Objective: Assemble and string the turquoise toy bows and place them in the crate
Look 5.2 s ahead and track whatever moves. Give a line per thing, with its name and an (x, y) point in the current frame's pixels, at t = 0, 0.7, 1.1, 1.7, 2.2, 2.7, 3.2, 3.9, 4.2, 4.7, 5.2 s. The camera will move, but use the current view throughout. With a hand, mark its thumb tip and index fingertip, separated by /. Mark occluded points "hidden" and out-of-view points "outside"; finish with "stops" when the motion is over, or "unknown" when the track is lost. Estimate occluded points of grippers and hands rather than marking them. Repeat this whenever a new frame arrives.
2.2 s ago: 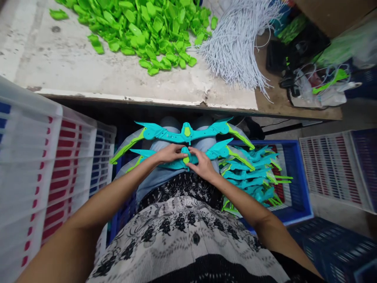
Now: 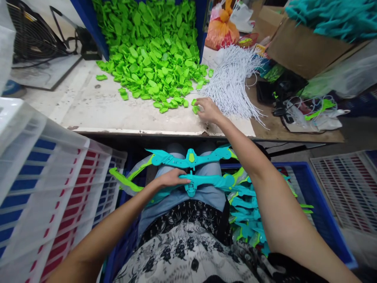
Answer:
small green plastic cap: (199, 108) (205, 121) (194, 187) (193, 187) (191, 192) hidden hidden hidden hidden hidden hidden
white bow string: hidden hidden hidden hidden hidden hidden hidden (259, 136) (251, 153) (253, 164) (253, 154)
white bow string: hidden hidden hidden hidden hidden hidden hidden (261, 131) (255, 148) (258, 159) (257, 150)
left hand: (191, 181)/(186, 182) (193, 181)/(190, 184) (194, 180)/(191, 182) (193, 185)/(189, 184) (196, 188)/(189, 184) (186, 196)/(196, 188) (192, 166)/(192, 154) (195, 163)/(193, 151) (254, 173)/(247, 170) (261, 191)/(251, 194) (249, 209)/(251, 208)
right hand: (199, 111)/(194, 106) (203, 123)/(201, 120) (196, 195)/(192, 190) (191, 193)/(193, 179) (190, 194)/(192, 170) (225, 145)/(222, 143) (244, 109)/(250, 106) (259, 144)/(260, 144) (253, 156)/(250, 157) (256, 187)/(253, 187) (267, 211)/(263, 211)

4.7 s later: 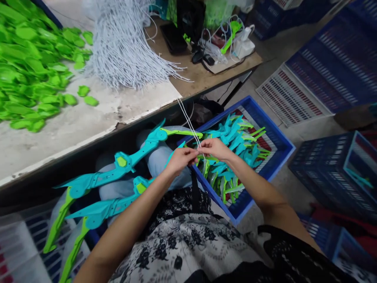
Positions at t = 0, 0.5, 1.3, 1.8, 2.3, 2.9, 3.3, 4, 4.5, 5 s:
turquoise toy bow with green tips: (122, 163) (122, 163) (122, 163) (122, 163) (122, 163) (122, 163) (122, 163) (122, 163) (122, 162) (132, 156)
white bow string: (191, 128) (194, 115) (194, 119) (184, 186) (177, 189) (168, 193) stops
white bow string: (188, 122) (193, 111) (193, 114) (197, 120) (192, 120) (196, 110) (197, 109) (157, 143) (125, 175) (107, 190)
left hand: (202, 152)/(199, 157) (211, 167)/(213, 165) (219, 165)/(219, 166) (166, 202)/(161, 210) unknown
right hand: (197, 150)/(198, 151) (222, 160)/(221, 161) (222, 162)/(219, 161) (220, 160)/(217, 159) (221, 155)/(220, 156) (205, 131)/(205, 135) (201, 134)/(200, 136) (199, 138)/(205, 123) (168, 137)/(166, 131) (117, 170)/(96, 169)

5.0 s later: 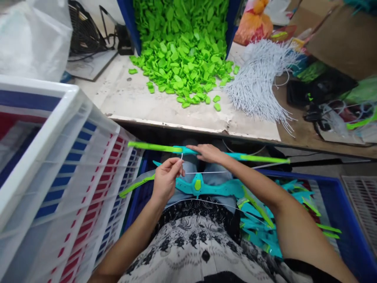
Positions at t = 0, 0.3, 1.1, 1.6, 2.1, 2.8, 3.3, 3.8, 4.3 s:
turquoise toy bow with green tips: (203, 153) (212, 156) (211, 156) (209, 157) (205, 160) (205, 152) (214, 157) (212, 159) (211, 161)
white bow string: (215, 172) (201, 164) (193, 160) (192, 160) (184, 164) (227, 141) (235, 155) (227, 158) (220, 159)
left hand: (181, 161)/(182, 162) (155, 141)/(156, 141) (153, 127)/(154, 130) (153, 129)/(151, 129) (153, 137)/(150, 136) (151, 121)/(157, 124) (152, 120)/(151, 122) (151, 124)/(150, 126) (153, 126)/(152, 125)
right hand: (196, 156)/(187, 145) (202, 157)/(194, 148) (201, 158)/(193, 148) (189, 147)/(185, 141) (152, 136)/(155, 138) (146, 132)/(148, 135) (155, 123)/(155, 126) (152, 125)/(142, 120) (151, 123)/(150, 126)

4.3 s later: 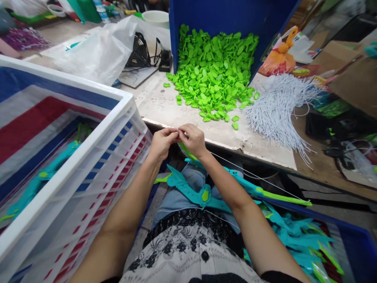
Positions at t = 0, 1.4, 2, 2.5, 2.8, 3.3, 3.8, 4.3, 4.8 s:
turquoise toy bow with green tips: (205, 196) (205, 196) (205, 196) (203, 202) (208, 206) stops
white bow string: (210, 212) (210, 212) (200, 221) (208, 234) (189, 222) (190, 217) stops
white bow string: (246, 171) (212, 195) stops
left hand: (181, 133)/(179, 132) (165, 216)/(166, 211) (168, 213)/(162, 223) (185, 215)/(188, 208) (148, 180)/(149, 178) (149, 171)/(150, 169) (148, 170)/(149, 169) (148, 169)/(149, 167) (150, 169)/(152, 167)
right hand: (179, 130)/(177, 132) (206, 169)/(201, 154) (182, 178)/(180, 166) (158, 191)/(149, 179) (169, 188)/(161, 174) stops

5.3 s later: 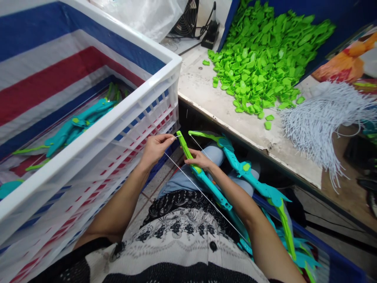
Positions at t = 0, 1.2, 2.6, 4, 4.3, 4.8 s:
turquoise toy bow with green tips: (217, 193) (215, 196) (224, 197) (233, 207) (233, 209) (229, 206)
turquoise toy bow with green tips: (245, 169) (245, 169) (245, 169) (245, 169) (245, 169) (252, 179)
white bow string: (201, 193) (203, 193) (222, 200) (214, 197) (211, 200) (192, 198)
left hand: (176, 138)/(176, 138) (180, 137)/(177, 136) (188, 128)/(185, 128) (193, 136)/(192, 135) (192, 140)/(191, 140) (188, 181)/(190, 180)
right hand: (184, 163)/(180, 149) (179, 136)/(179, 139) (188, 128)/(184, 127) (194, 133)/(190, 135) (193, 136)/(190, 139) (232, 166)/(239, 157)

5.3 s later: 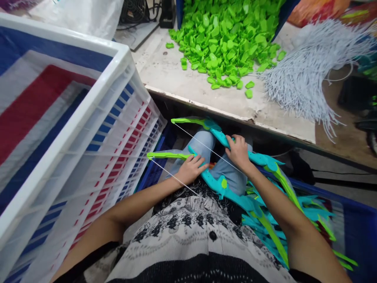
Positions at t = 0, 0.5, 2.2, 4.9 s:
turquoise toy bow with green tips: (223, 185) (225, 179) outside hidden
turquoise toy bow with green tips: (244, 154) (241, 153) outside hidden
white bow string: (183, 184) (224, 164) hidden hidden
white bow string: (230, 164) (237, 147) hidden hidden
left hand: (202, 169)/(209, 165) (201, 169)/(203, 163) outside unknown
right hand: (228, 148)/(227, 136) (225, 150)/(220, 143) (112, 95)/(100, 86) unknown

